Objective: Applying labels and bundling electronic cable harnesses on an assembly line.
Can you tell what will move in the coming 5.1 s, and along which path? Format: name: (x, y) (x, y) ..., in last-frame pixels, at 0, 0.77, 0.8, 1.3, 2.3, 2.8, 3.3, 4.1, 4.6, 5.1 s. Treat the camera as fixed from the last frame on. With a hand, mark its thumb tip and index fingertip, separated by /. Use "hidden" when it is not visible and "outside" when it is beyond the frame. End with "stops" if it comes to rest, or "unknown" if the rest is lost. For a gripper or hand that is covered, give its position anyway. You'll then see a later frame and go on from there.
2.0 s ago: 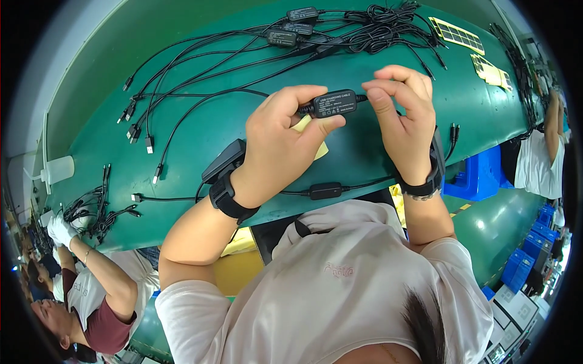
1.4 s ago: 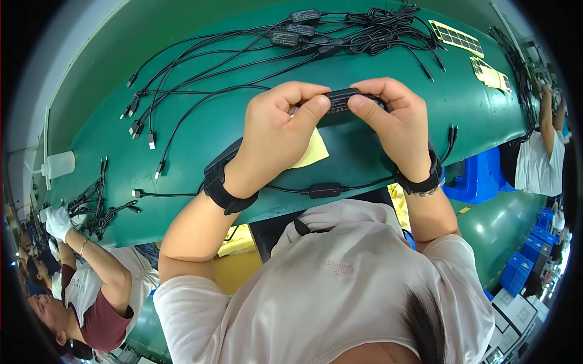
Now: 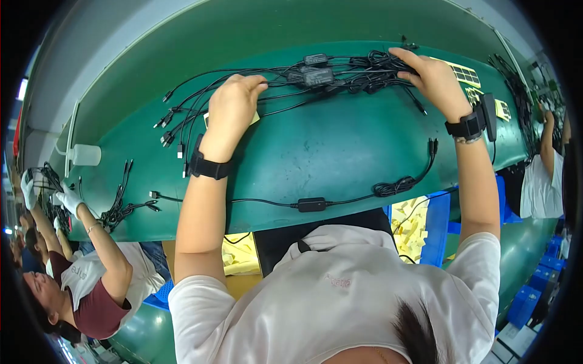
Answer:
black USB cable with inline box: (318, 77) (304, 71) (303, 71) (295, 67) stops
black USB cable with inline box: (312, 205) (312, 205) (312, 205) (312, 205) (312, 205) (312, 205) (349, 174) (320, 133) (353, 133) (347, 133)
small yellow label sheet: (233, 118) (285, 125) (295, 131) (313, 127) (315, 160) (296, 113) (305, 224) (291, 185) hidden hidden
black printed label: hidden hidden hidden hidden (330, 143) (365, 132) (392, 124) (357, 96) (372, 67) (380, 93)
left hand: (263, 86)/(261, 80) (279, 82)/(277, 68) (296, 85)/(295, 73) (315, 125)/(312, 86) (322, 148)/(310, 139) (281, 67)/(291, 64) (333, 196)/(336, 171) (324, 152)/(312, 132) (335, 147)/(333, 143) (338, 148)/(335, 127)
right hand: (404, 74)/(394, 51) (358, 101)/(354, 51) (348, 118)/(346, 59) (338, 107)/(338, 87) (338, 146)/(338, 141) (418, 202)/(420, 151) (412, 164)/(403, 135) (382, 134)/(366, 106) (361, 139)/(372, 78) (351, 140)/(367, 93)

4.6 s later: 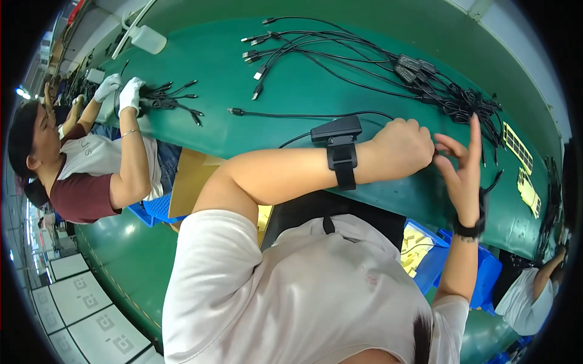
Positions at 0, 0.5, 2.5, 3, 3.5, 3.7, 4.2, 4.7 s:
black USB cable with inline box: (432, 148) (424, 146) (419, 154) (419, 154) (418, 154) (418, 154) (419, 153) (416, 145)
black printed label: (475, 106) (472, 129) (423, 152) (424, 153) (424, 152) (423, 152) (423, 152) (429, 160)
left hand: (412, 151)/(413, 147) (414, 153)/(421, 135) (411, 159)/(416, 141) (411, 160)/(415, 142) (412, 160)/(416, 141) (411, 160)/(416, 141) (414, 158)/(419, 141) (410, 151)/(414, 134)
right hand: (436, 157)/(470, 114) (426, 153)/(467, 123) (435, 155)/(434, 154) (434, 155)/(434, 155) (435, 155)/(434, 155) (433, 156)/(433, 154) (434, 153)/(435, 152) (438, 170)/(444, 166)

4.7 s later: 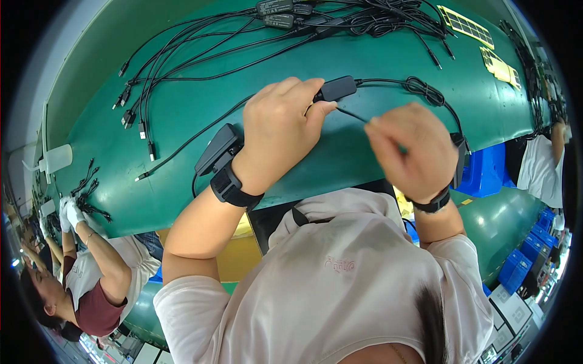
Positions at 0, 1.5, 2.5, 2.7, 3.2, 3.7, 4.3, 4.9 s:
black USB cable with inline box: (338, 88) (343, 94) (348, 88) (348, 89) (342, 94) (333, 83) (322, 91) (314, 98)
small yellow label sheet: hidden hidden (318, 118) (318, 120) (303, 109) (293, 102) hidden hidden
black printed label: (352, 115) (345, 95) (347, 88) (347, 89) (341, 94) (334, 85) (323, 93) (317, 99)
left hand: (329, 107)/(321, 86) (334, 112)/(326, 90) (336, 103)/(327, 79) (337, 102)/(327, 78) (333, 109)/(321, 82) (325, 101)/(311, 75) (318, 110)/(313, 83) (316, 112)/(314, 89)
right hand: (371, 120)/(375, 114) (360, 91)/(359, 88) (373, 86)/(363, 73) (372, 97)/(364, 73) (364, 108)/(357, 79) (359, 81)/(347, 40) (338, 92)/(326, 70) (331, 96)/(315, 84)

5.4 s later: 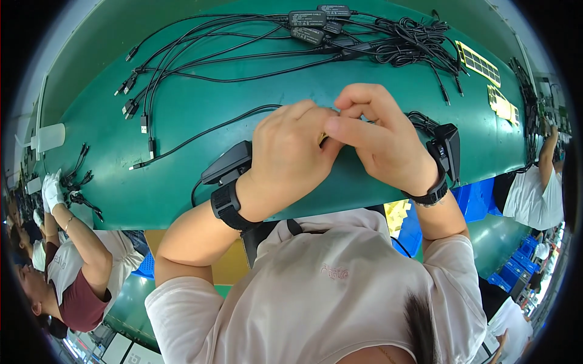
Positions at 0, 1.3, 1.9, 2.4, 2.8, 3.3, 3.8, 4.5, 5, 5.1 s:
black USB cable with inline box: (333, 116) (344, 138) (363, 157) (356, 150) (361, 135) (358, 131) (357, 131) (358, 134) stops
small yellow label sheet: (323, 137) hidden (324, 184) (325, 149) (330, 148) (330, 147) (330, 148) (332, 150) (326, 146) (325, 147)
black printed label: hidden hidden (364, 120) (409, 126) (369, 138) (361, 133) stops
left hand: (334, 131)/(332, 124) (338, 147)/(335, 125) (356, 132)/(344, 138) (343, 161)/(347, 127) (352, 152)/(343, 123) (357, 155)/(342, 123) stops
right hand: (347, 130)/(325, 129) (412, 139)/(451, 84) (412, 92)/(422, 52) (417, 124)/(414, 118) (386, 135)/(383, 125) (378, 129)/(376, 118) (380, 132)/(377, 121) (375, 131)/(377, 119) (408, 114)/(409, 108) (391, 123)/(392, 113)

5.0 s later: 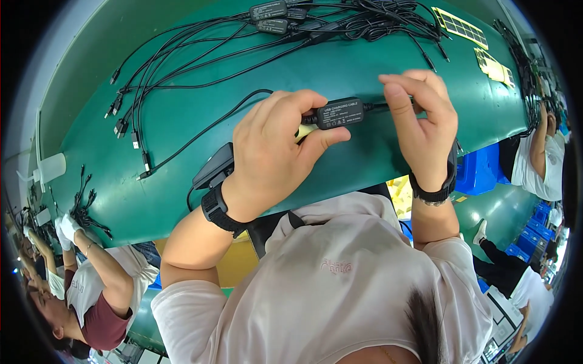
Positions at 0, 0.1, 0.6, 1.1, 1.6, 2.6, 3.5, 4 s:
black USB cable with inline box: (340, 113) (339, 114) (335, 112) (311, 93) (320, 96) hidden hidden hidden
small yellow label sheet: (304, 132) (303, 132) (305, 168) (269, 163) (287, 164) (170, 113) (161, 146) (156, 170)
black printed label: (340, 114) (339, 115) (335, 114) (311, 93) (319, 96) hidden hidden hidden
bundle of labeled black cables: (285, 22) (285, 22) (285, 22) (285, 22) (285, 22) (290, 32) (306, 97) (319, 60)
left hand: (342, 135)/(317, 103) (343, 134)/(317, 103) (318, 107)/(316, 113) (295, 114)/(292, 87) (307, 120)/(298, 88) (197, 86)/(198, 49) (188, 125)/(187, 112) (184, 114)/(171, 110)
right hand: (387, 85)/(386, 79) (368, 97)/(369, 87) (351, 103)/(359, 107) (390, 101)/(388, 79) (442, 97)/(445, 78) (371, 44)/outside (406, 87)/(390, 77) (446, 31)/(423, 13)

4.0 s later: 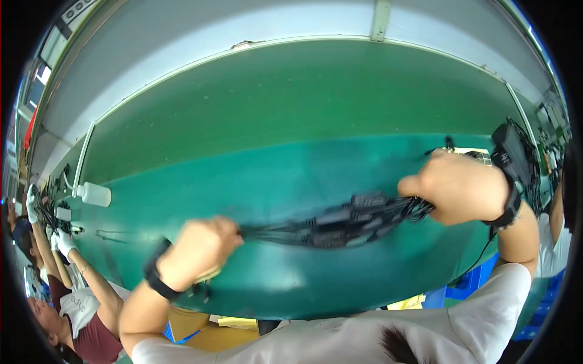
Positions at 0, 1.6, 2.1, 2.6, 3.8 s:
small yellow label sheet: (208, 275) hidden outside hidden hidden
bundle of labeled black cables: (342, 225) (271, 73) stops
right hand: (439, 204)/(423, 193) (526, 232)/(535, 225) (527, 223)/(540, 222) (526, 227)/(546, 218) (524, 215)/(537, 197)

